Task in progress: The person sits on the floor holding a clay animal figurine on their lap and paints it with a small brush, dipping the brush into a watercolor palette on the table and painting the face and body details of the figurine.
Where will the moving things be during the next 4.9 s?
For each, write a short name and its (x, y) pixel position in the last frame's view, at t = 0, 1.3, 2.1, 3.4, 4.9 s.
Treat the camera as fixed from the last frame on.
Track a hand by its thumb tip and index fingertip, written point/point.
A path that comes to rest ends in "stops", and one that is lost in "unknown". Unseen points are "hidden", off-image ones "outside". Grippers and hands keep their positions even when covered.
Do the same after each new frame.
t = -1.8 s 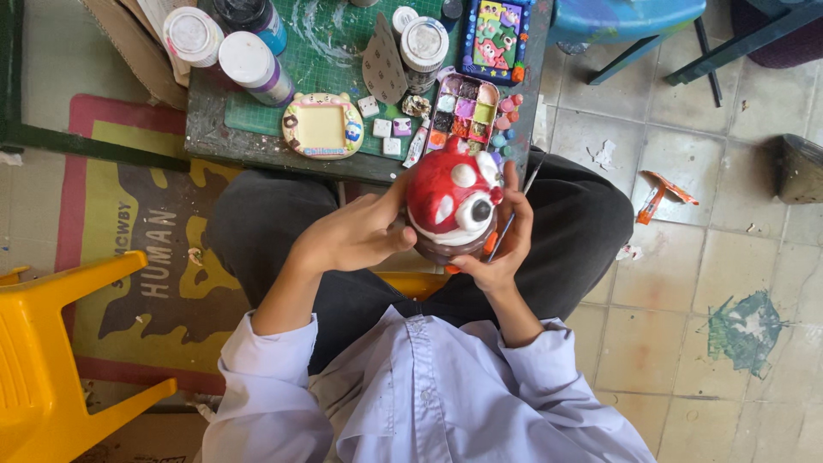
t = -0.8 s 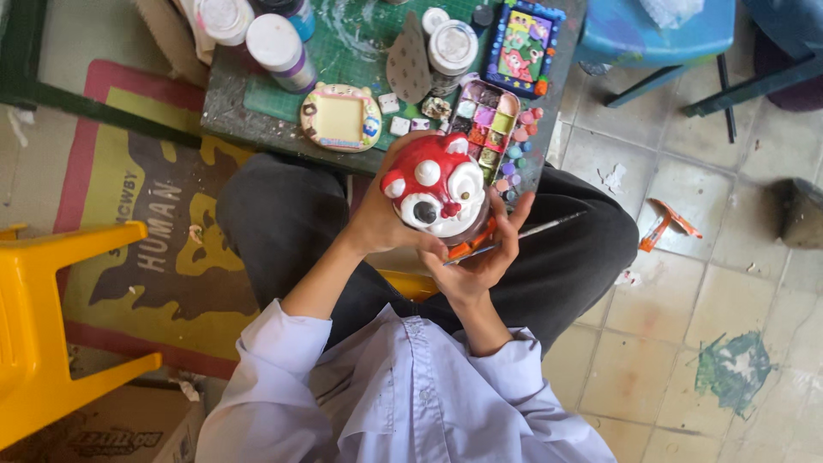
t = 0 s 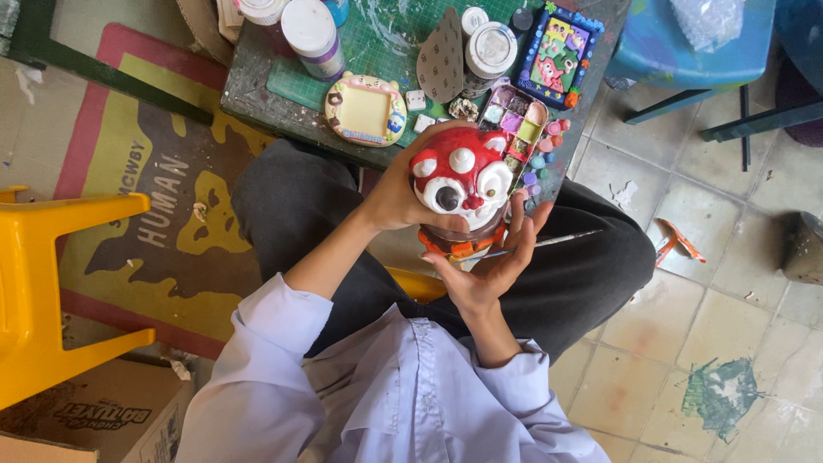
red and white clay animal figurine: (462, 185) (457, 175) (440, 183) (452, 189) (452, 181)
thin blue-handled paintbrush: (527, 247) (655, 209) (631, 224) (593, 245) (597, 227)
left hand: (465, 231)/(467, 125) (460, 227)/(463, 127) (430, 190)/(468, 156) (443, 219)/(464, 144) (455, 216)/(463, 141)
right hand: (424, 259)/(529, 221) (721, 241)/(648, 203) (706, 217)/(630, 220) (622, 290)/(562, 237) (620, 241)/(570, 221)

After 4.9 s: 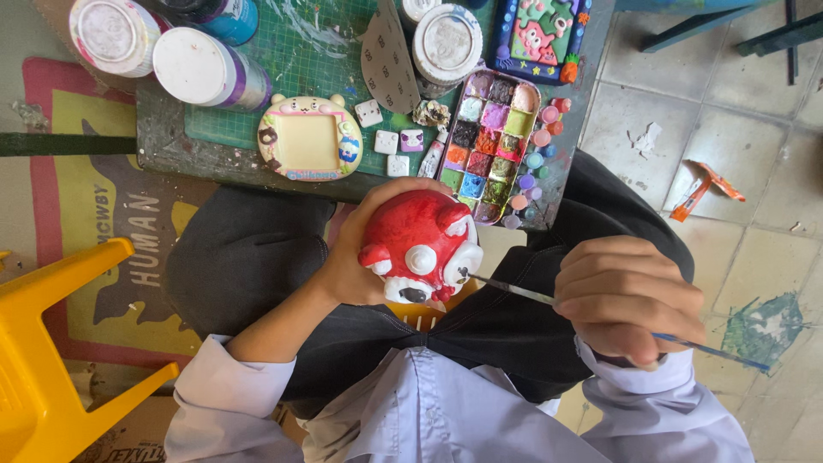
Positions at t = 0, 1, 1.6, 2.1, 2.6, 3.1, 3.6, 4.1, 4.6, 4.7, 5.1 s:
red and white clay animal figurine: (419, 247) (400, 239) (400, 243) (393, 239) (383, 236) (392, 230) (400, 229) (404, 229) (400, 228) stops
thin blue-handled paintbrush: (617, 322) (493, 300) (487, 298) (485, 297) (495, 306) (544, 310) (521, 317) (513, 308) (512, 308) (513, 308) (522, 310)
left hand: (429, 295)/(427, 188) (421, 317)/(379, 163) (412, 325)/(389, 169) (410, 322)/(369, 162) (402, 311)/(363, 154) (416, 305)/(383, 159) (423, 305)/(387, 156) (422, 306)/(385, 154) (422, 304)/(382, 152) stops
right hand: (654, 361)/(579, 300) (498, 348)/(488, 296) (483, 341)/(479, 297) (468, 332)/(473, 295) (484, 345)/(485, 302) (558, 375)/(535, 296) (507, 361)/(510, 303) (493, 349)/(502, 299) (492, 347)/(503, 298) (495, 349)/(503, 300) (498, 352)/(512, 306)

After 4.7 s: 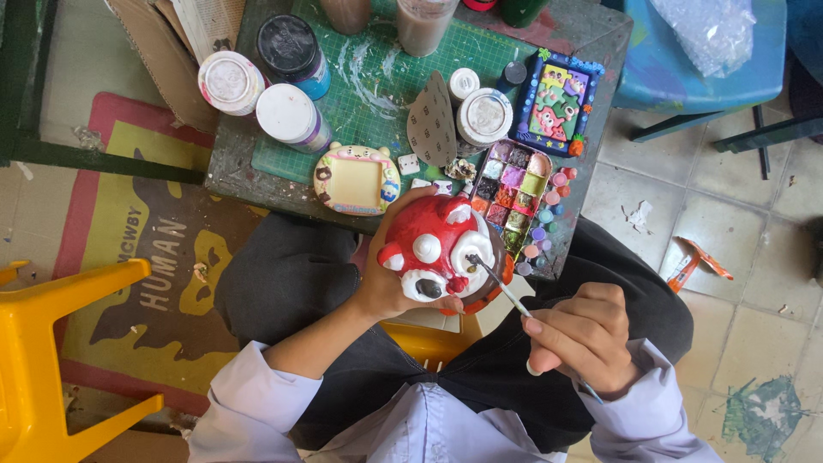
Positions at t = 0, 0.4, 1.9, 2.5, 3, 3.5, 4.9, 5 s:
thin blue-handled paintbrush: (536, 327) (545, 327) (528, 319) (609, 322) (606, 316) (612, 310) (620, 313) (620, 310)
left hand: (456, 318)/(429, 190) (456, 314)/(427, 188) (455, 301)/(427, 187) (460, 305)/(435, 192) (466, 308)/(443, 195) (464, 312)/(439, 200) (463, 308)/(448, 203) (467, 311)/(449, 203)
right hand: (519, 363)/(528, 320) (524, 364)/(537, 323) (513, 320)/(520, 305) (629, 351)/(595, 303) (620, 336)/(586, 299) (619, 326)/(587, 294) (613, 322)/(583, 292) (611, 322)/(583, 292)

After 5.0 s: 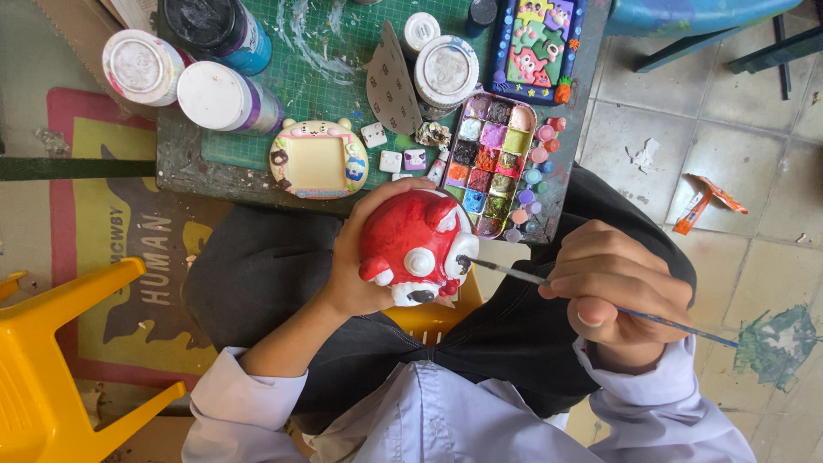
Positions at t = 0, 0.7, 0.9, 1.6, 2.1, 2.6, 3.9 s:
left hand: (440, 301)/(407, 185) (449, 302)/(408, 183) (444, 302)/(408, 184) (444, 304)/(409, 184) (438, 313)/(421, 185) stops
right hand: (587, 321)/(560, 278) (585, 316)/(559, 278) (587, 314)/(562, 277) (586, 322)/(560, 280) (620, 321)/(580, 277) (601, 313)/(568, 273) (582, 325)/(562, 279)

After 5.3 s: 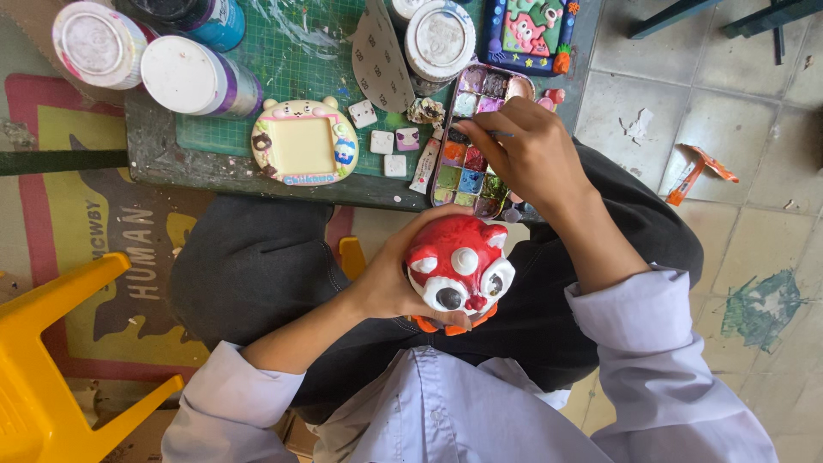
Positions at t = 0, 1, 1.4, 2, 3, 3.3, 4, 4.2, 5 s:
red and white clay animal figurine: (458, 268) (417, 379) (406, 456) (400, 435) (406, 436) stops
thin blue-handled paintbrush: (495, 135) (636, 405) outside outside outside outside outside stops
left hand: (464, 326)/(463, 209) (451, 439)/(376, 307) outside/(353, 396) outside/(381, 358) outside/(394, 357) stops
right hand: (464, 129)/(480, 127) (683, 429)/(638, 400) outside outside outside outside outside outside outside

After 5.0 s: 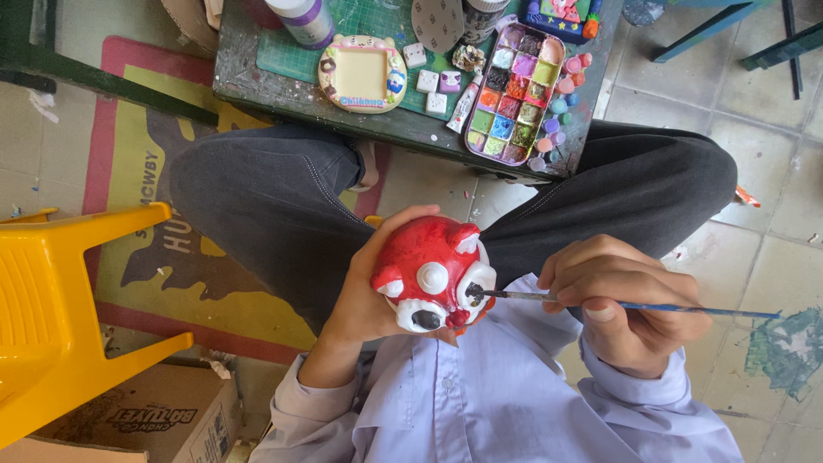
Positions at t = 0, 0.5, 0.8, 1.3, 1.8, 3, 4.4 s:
right hand: (595, 300)/(571, 287) (591, 296)/(571, 288) (591, 301)/(572, 291) (588, 300)/(571, 288) (587, 297)/(569, 283) (583, 309)/(564, 282) (583, 324)/(567, 284)

